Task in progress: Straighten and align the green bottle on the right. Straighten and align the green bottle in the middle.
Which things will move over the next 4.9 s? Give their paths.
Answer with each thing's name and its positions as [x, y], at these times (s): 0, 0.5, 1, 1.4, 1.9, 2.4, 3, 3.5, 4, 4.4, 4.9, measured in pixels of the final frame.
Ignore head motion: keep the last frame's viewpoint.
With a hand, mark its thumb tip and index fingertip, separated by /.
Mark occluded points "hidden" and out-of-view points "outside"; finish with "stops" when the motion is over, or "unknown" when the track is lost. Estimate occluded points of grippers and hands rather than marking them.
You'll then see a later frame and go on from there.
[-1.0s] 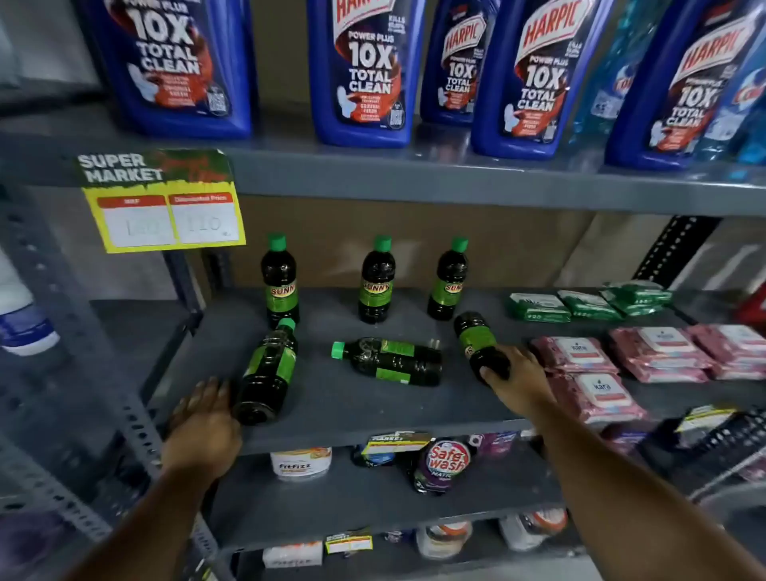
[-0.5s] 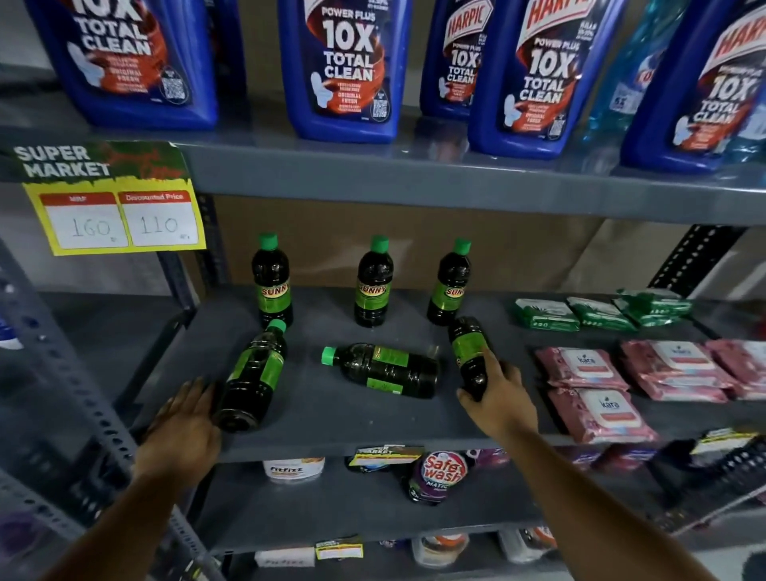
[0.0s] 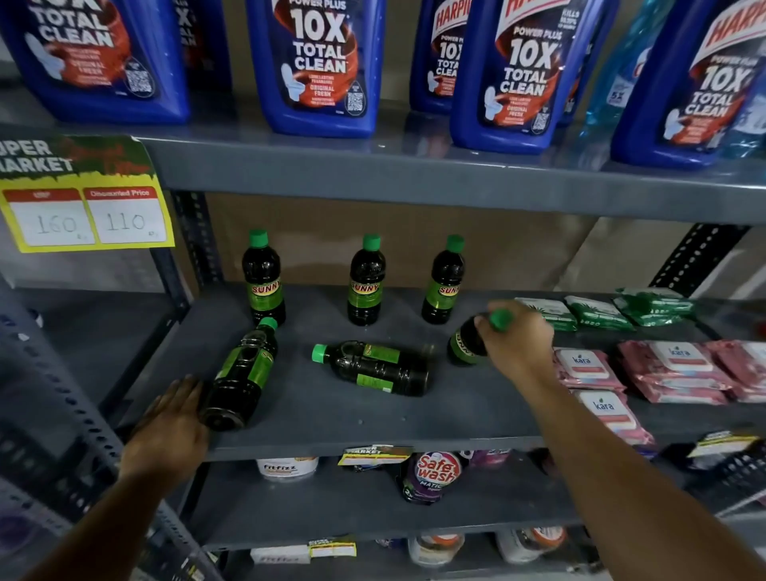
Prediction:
dark Sunny bottle with green cap: [375, 367] [375, 367] [375, 367] [375, 367] [375, 367] [375, 367] [348, 345] [373, 337] stops
left hand: [194, 424]/[197, 381] [197, 423]/[197, 384] [197, 423]/[198, 383] [198, 423]/[196, 386] [198, 421]/[200, 381] [200, 413]/[202, 380] [203, 409]/[205, 374] [201, 411]/[205, 373] stops
right hand: [479, 318]/[488, 310] [470, 301]/[487, 286] [455, 367]/[484, 340] [442, 365]/[476, 339] [445, 373]/[476, 336] [408, 377]/[427, 334] [353, 383]/[369, 334] [344, 372]/[374, 333] [348, 367]/[388, 329] [347, 369]/[384, 340] [254, 402]/[287, 355]

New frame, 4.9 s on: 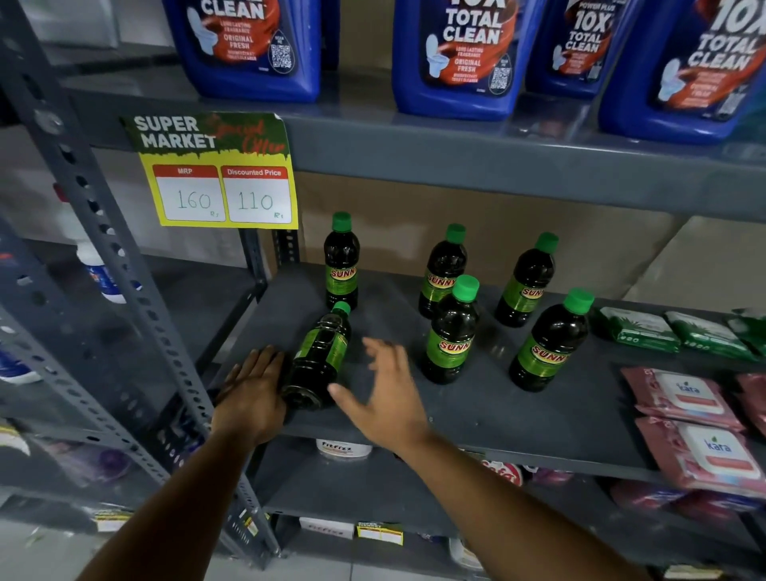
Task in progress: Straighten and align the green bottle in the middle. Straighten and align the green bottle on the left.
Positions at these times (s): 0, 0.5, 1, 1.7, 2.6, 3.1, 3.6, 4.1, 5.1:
dark Sunny bottle with green cap: [451, 333] [451, 333] [451, 333] [451, 333] [451, 333] [451, 333] [451, 333] [451, 331] [450, 376]
dark Sunny bottle with green cap: [318, 356] [321, 355] [334, 313] [331, 318] [336, 323] [332, 337] [320, 364] stops
left hand: [281, 390]/[282, 350] [282, 389]/[279, 348] [282, 373]/[277, 343] [283, 374]/[278, 346] [283, 373]/[278, 345] [283, 372]/[278, 344] [284, 376]/[280, 345] stops
right hand: [332, 386]/[363, 343] [296, 356]/[316, 358] [321, 346]/[350, 305] [311, 364]/[336, 322] [316, 367]/[350, 336] [319, 380]/[348, 351] [306, 416]/[348, 359] [426, 371]/[457, 336] [473, 399]/[522, 379]

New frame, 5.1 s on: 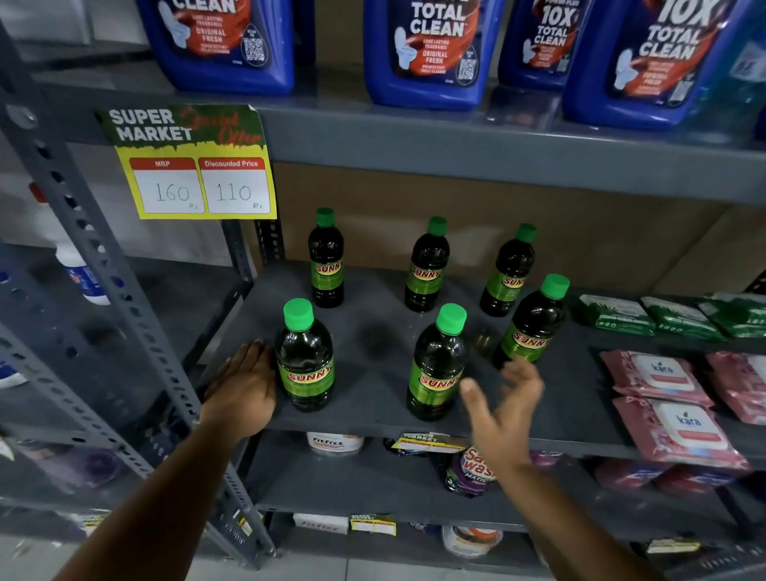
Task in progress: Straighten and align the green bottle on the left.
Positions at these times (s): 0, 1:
dark Sunny bottle with green cap: [531, 326] [550, 368]
right hand: [459, 385]/[506, 364] [509, 404]/[546, 384]

